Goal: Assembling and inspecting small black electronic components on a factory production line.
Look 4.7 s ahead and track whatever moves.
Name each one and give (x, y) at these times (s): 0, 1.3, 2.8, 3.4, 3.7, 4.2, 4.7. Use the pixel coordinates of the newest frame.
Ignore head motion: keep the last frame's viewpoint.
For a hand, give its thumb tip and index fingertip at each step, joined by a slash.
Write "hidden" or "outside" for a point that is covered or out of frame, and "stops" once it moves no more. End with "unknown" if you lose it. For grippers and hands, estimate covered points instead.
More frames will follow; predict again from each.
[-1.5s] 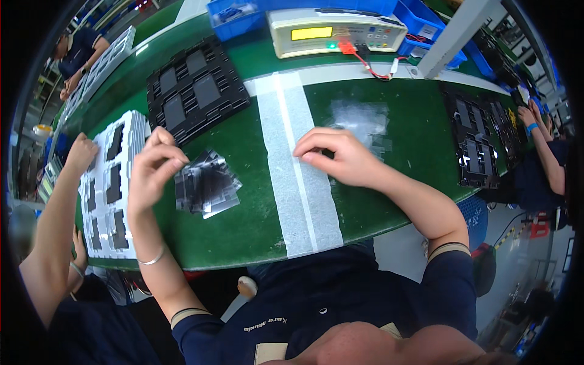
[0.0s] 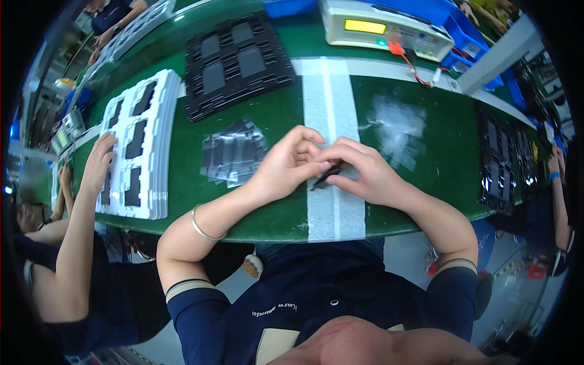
black rectangular battery: (251, 62) (251, 62) (248, 53) (275, 89) (312, 152) (325, 172) (326, 175)
left hand: (325, 164)/(322, 144) (319, 173)/(317, 174) (257, 66)/(236, 46) (279, 93)/(280, 93) (317, 158)/(322, 143) (327, 173)/(345, 178) (330, 174)/(343, 187)
right hand: (331, 177)/(325, 165) (379, 118)/(383, 116) (360, 139)/(357, 126) (371, 141)/(372, 135) (346, 143)/(347, 140) (345, 154)/(345, 152) (347, 150)/(345, 154)

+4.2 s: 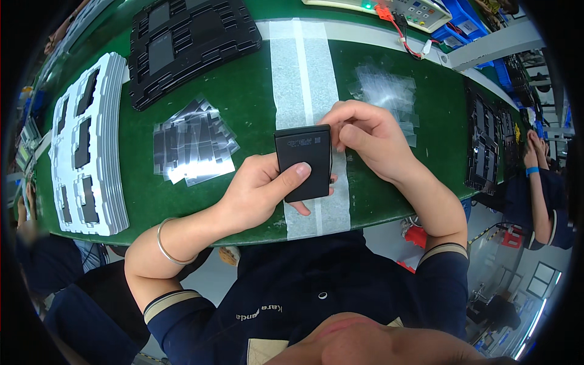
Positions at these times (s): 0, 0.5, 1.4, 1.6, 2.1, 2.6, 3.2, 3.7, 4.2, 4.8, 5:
black rectangular battery: (304, 162) (307, 166) (304, 247) (298, 244) (318, 167) (350, 161) (353, 172) (348, 176) stops
left hand: (307, 163)/(326, 165) (310, 163)/(324, 175) (317, 214)/(321, 202) (314, 210)/(319, 203) (306, 191)/(304, 166) (278, 202)/(294, 174) (280, 212)/(302, 181) stops
right hand: (329, 139)/(327, 136) (330, 134)/(327, 137) (327, 235)/(300, 227) (337, 248)/(300, 226) (347, 201)/(325, 151) (378, 182)/(363, 154) (380, 185)/(367, 158) (377, 186)/(364, 158) stops

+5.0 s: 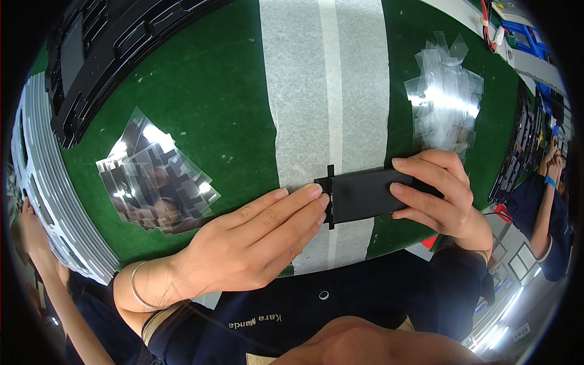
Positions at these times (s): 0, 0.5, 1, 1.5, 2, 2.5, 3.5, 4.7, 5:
black rectangular battery: (370, 193) (371, 192) (372, 191) (379, 187) (352, 224) (332, 281) (336, 292) (322, 284) (321, 298)
black adhesive strip with tabs: (326, 196) (325, 197) (325, 197) (334, 208) (328, 243) (336, 307) (339, 326) (329, 319) (328, 318)
left hand: (290, 240)/(314, 216) (286, 240)/(313, 214) (286, 238)/(312, 212) (290, 244)/(314, 242) (315, 278)/(238, 264) (323, 267)/(327, 255) (322, 299)/(313, 305) (330, 281)/(331, 273) (338, 283)/(330, 295)
right hand: (403, 215)/(398, 185) (404, 215)/(398, 184) (403, 212)/(397, 182) (397, 216)/(387, 199) (376, 239)/(382, 243) (367, 286)/(386, 269) (336, 279)/(342, 284) (351, 279)/(361, 285) (318, 303)/(355, 303)

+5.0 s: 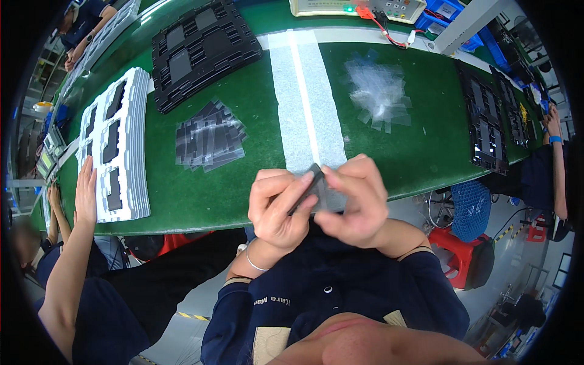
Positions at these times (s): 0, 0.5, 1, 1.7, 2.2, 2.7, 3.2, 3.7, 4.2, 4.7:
black rectangular battery: (305, 190) (304, 186) (319, 179) (316, 190) (315, 192) (316, 188) (317, 190) (313, 191) (303, 188) (299, 189)
black adhesive strip with tabs: (305, 180) (303, 177) (331, 158) (330, 172) (326, 166) (322, 161) (327, 175) (319, 170) (311, 165) (300, 169)
left hand: (322, 193)/(308, 175) (307, 187)/(299, 176) (312, 192)/(326, 182) (312, 197)/(326, 191) (309, 196)/(322, 192) (306, 192)/(324, 187) (314, 196)/(324, 188) (313, 195)/(321, 187) (296, 190)/(316, 186) (297, 196)/(310, 176)
right hand: (308, 215)/(324, 168) (324, 189)/(324, 169) (328, 179)/(320, 162) (321, 189)/(309, 160) (319, 196)/(307, 156) (326, 204)/(321, 159) (344, 157)/(345, 158) (321, 176)/(323, 166) (328, 149)/(322, 167) (328, 167)/(317, 163)

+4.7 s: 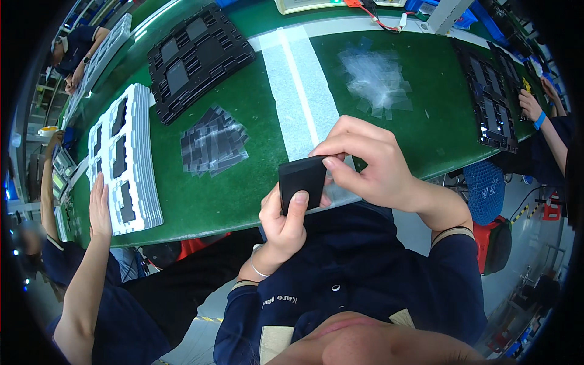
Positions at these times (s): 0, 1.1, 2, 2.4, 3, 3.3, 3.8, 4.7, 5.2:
black rectangular battery: (302, 184) (310, 185) (308, 171) (269, 126) (207, 50) stops
clear sheet with two black adhesive strips: hidden hidden hidden hidden hidden hidden (201, 149) (298, 136) (303, 153)
left hand: (301, 191)/(313, 170) (307, 192)/(321, 170) (306, 178)/(317, 170) (250, 125)/(245, 118) (213, 60)/(209, 52) (213, 66)/(210, 55) (199, 158)/(194, 127) (299, 137)/(289, 109) (307, 149)/(305, 144)
right hand: (329, 159)/(318, 156) (326, 161)/(319, 161) (302, 145)/(307, 150) (314, 126)/(311, 127) (312, 136)/(308, 137) (313, 145)/(308, 145) (317, 147)/(312, 148) (311, 126)/(313, 118) (310, 140)/(316, 132)

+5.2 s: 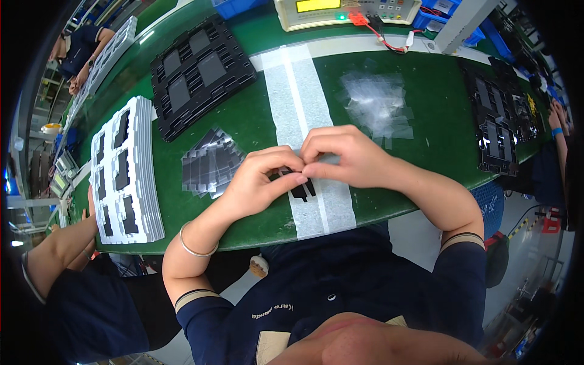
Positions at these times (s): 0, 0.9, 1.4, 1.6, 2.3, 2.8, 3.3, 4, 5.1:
black rectangular battery: (179, 92) (179, 92) (179, 92) (179, 92) (179, 92) (179, 92) (177, 86) (287, 148) (308, 206)
clear sheet with two black adhesive strips: (300, 184) (305, 180) (306, 170) (300, 161) stops
left hand: (305, 179)/(302, 174) (304, 173)/(304, 171) (302, 161)/(300, 152) (301, 158)/(296, 140) (178, 95)/(165, 93) (193, 93)/(166, 85) (193, 92)/(164, 81) (300, 157)/(295, 137) (315, 212)/(323, 231)
right hand: (308, 170)/(314, 162) (313, 159)/(317, 160) (372, 95)/(381, 96) (376, 94)/(381, 85) (347, 96)/(351, 84) (345, 99)/(346, 89) (341, 98)/(342, 93) (310, 143)/(303, 121) (348, 191)/(288, 157)

